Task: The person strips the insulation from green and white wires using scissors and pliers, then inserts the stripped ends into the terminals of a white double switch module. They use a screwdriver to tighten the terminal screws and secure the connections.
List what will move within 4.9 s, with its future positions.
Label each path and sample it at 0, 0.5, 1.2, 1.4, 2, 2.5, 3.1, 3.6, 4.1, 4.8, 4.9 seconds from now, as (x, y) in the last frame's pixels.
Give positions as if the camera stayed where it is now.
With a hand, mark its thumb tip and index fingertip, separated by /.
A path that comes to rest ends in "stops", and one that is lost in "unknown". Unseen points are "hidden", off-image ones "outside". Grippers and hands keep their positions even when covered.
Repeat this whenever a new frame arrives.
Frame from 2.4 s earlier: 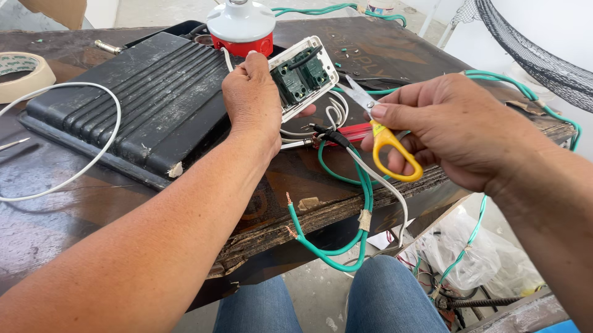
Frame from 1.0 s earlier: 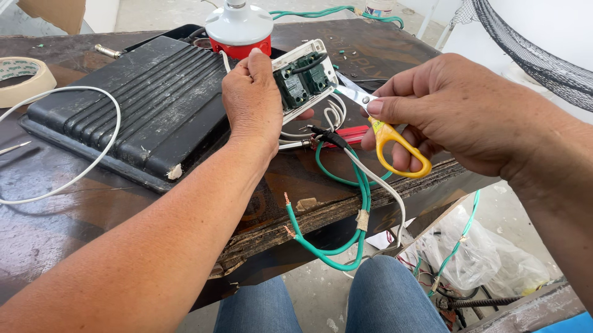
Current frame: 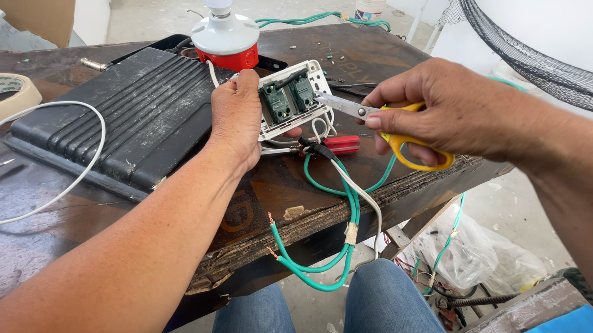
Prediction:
white double switch module: (291, 99) (291, 98) (291, 96) (292, 95) (290, 97) (291, 106) (290, 111) (300, 108) (290, 97) stops
yellow-handled scissors: (389, 125) (401, 128) (400, 129) (397, 126) (388, 121) (399, 132) (402, 131) (376, 119) (380, 68) (383, 87) (383, 90)
black pliers: (352, 89) (352, 89) (352, 89) (352, 89) (352, 89) (352, 89) (352, 89) (352, 89) (352, 89) (328, 96) (327, 90)
long green wire: (505, 81) hidden hidden hidden hidden (349, 110) (348, 113) (526, 87) (379, 103) (370, 107) (370, 106)
left hand: (257, 71)/(273, 81) (259, 69)/(277, 78) (253, 64)/(275, 79) (254, 60)/(276, 78) (255, 64)/(277, 82) (261, 73)/(277, 86) (264, 81)/(277, 91) (278, 81)/(296, 89) (258, 73)/(275, 76) (268, 63)/(281, 83) (268, 62)/(282, 85)
right hand: (362, 122)/(366, 135) (379, 118)/(364, 121) (368, 115)/(381, 129) (363, 116)/(384, 131) (363, 118)/(387, 137) (362, 130)/(373, 141) (364, 131)/(363, 142) (359, 126)/(362, 135) (390, 58)/(393, 64) (360, 103)/(365, 90) (358, 94)/(360, 80)

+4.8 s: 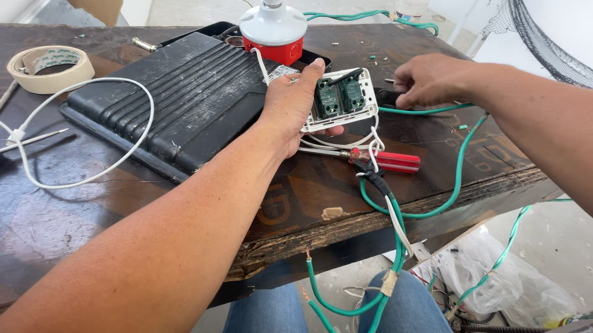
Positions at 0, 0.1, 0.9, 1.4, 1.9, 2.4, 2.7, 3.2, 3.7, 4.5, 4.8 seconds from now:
white double switch module: (339, 99) (340, 99) (359, 80) (358, 80) (356, 83) stops
black pliers: (389, 96) (389, 90) (514, 198) (484, 187) (472, 186) (472, 183) (481, 185) (492, 185) (502, 181) (492, 175) (500, 174)
long green wire: (422, 111) (422, 110) (451, 93) stops
left hand: (322, 59)/(331, 80) (322, 57)/(332, 82) (342, 38)/(346, 56) (339, 43)/(346, 60) (337, 43)/(345, 56) (338, 44)/(348, 56) (341, 45)/(351, 60) (342, 48)/(350, 65) (347, 45)/(349, 65) (340, 46)/(347, 64) (340, 47)/(347, 63)
right hand: (403, 106)/(409, 94) (402, 97)/(405, 83) (460, 156)/(428, 171) (424, 153)/(392, 162) (416, 149)/(387, 163) (411, 144)/(384, 159) (411, 144)/(382, 159) (413, 141)/(390, 159) (416, 138)/(390, 156) (416, 142)/(396, 163) (414, 142)/(391, 163)

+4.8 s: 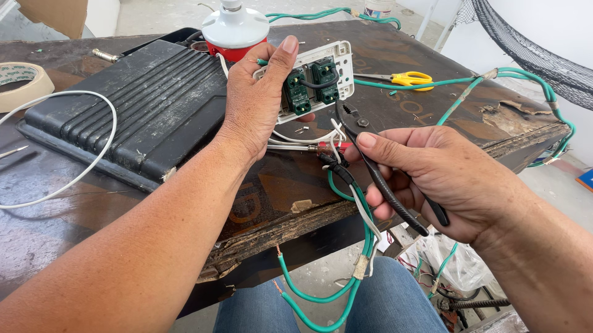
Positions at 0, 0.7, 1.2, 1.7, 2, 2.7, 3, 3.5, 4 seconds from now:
white double switch module: (313, 81) (315, 81) (316, 84) (311, 83) (303, 92) (315, 76) (321, 70) (324, 67) (326, 70)
black pliers: (382, 163) (381, 160) (387, 158) (388, 162) (418, 147) (356, 156) (357, 152) (364, 153) (363, 160)
left hand: (289, 43)/(301, 59) (290, 43)/(304, 62) (294, 44)/(298, 72) (284, 44)/(297, 60) (266, 52)/(286, 65) (290, 30)/(296, 62) (301, 39)/(298, 67) (301, 40)/(296, 67) (305, 46)/(300, 71)
right hand: (370, 135)/(352, 158) (369, 133)/(349, 154) (369, 130)/(356, 158) (371, 135)/(361, 159) (399, 118)/(392, 144) (340, 127)/(326, 149) (342, 116)/(326, 143) (347, 115)/(327, 143) (344, 123)/(326, 148)

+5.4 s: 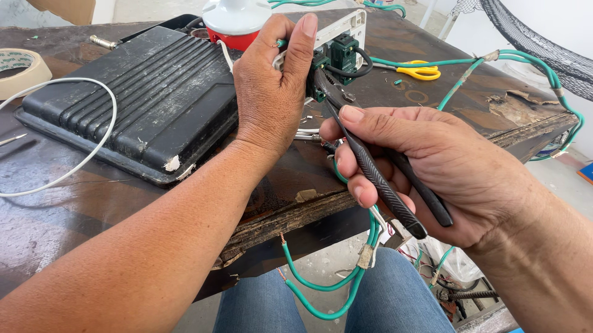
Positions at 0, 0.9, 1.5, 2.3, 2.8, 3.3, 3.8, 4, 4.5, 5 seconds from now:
white double switch module: (335, 54) (333, 55) (325, 62) (334, 59) (332, 60) (318, 82) (324, 81) (322, 65) (234, 26) (238, 22)
black pliers: (372, 150) (373, 147) (369, 156) (375, 153) (371, 161) (489, 27) (363, 71) stops
long green wire: (410, 65) (409, 64) (408, 70) (410, 69) (410, 69) (406, 86) (412, 91) (403, 84) (360, 60) (349, 9)
left hand: (311, 25)/(307, 50) (314, 29)/(305, 56) (296, 24)/(295, 62) (314, 28)/(303, 58) (314, 24)/(303, 56) (285, 40)/(304, 62) (291, 38)/(318, 59) (287, 24)/(310, 44) (193, 14)/(236, 14) (189, 7)/outside
right hand: (359, 107)/(335, 136) (357, 109)/(342, 144) (353, 128)/(334, 157) (357, 115)/(332, 146) (358, 128)/(337, 156) outside/(463, 1) (359, 53)/(348, 46) (350, 73)/(347, 86) (330, 39)/(322, 47) outside/(313, 8)

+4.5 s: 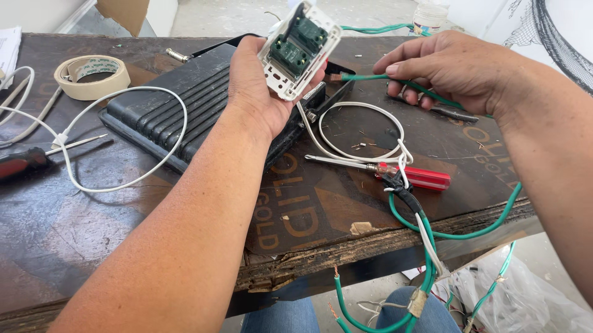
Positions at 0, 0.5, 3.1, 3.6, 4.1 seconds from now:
white double switch module: (299, 50) (306, 47) (325, 61) (327, 71) (324, 84)
long green wire: (417, 88) (417, 42) (374, 35) (411, 41) (382, 69)
left hand: (266, 39)/(302, 39) (266, 33)/(310, 21) (302, 37)/(333, 35) (312, 44)/(335, 38) (314, 40)/(346, 52)
right hand: (390, 66)/(379, 73) (383, 21)/(380, 39) (384, 30)/(389, 25) (378, 54)/(394, 46) (372, 76)/(380, 65)

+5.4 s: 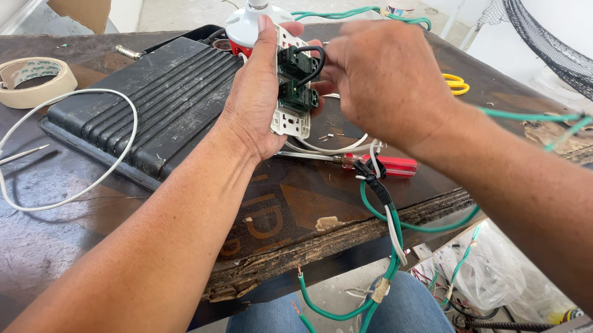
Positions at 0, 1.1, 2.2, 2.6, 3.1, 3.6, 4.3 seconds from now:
white double switch module: (295, 80) (305, 77) (312, 93) (297, 91) (299, 96) (296, 95) (304, 106)
long green wire: (496, 114) (381, 84) (362, 61) (351, 70) (340, 77) (338, 74) (330, 85)
left hand: (259, 24)/(303, 30) (272, 15)/(312, 23) (283, 34)/(323, 49) (277, 31)/(320, 61) (274, 36)/(319, 68) (274, 35)/(316, 62) (283, 49)/(327, 76)
right hand: (329, 73)/(336, 74) (333, 66)/(338, 94) (333, 84)/(345, 92) (306, 86)/(323, 91) (342, 84)/(344, 70) (345, 84)/(343, 65) (334, 84)/(339, 85)

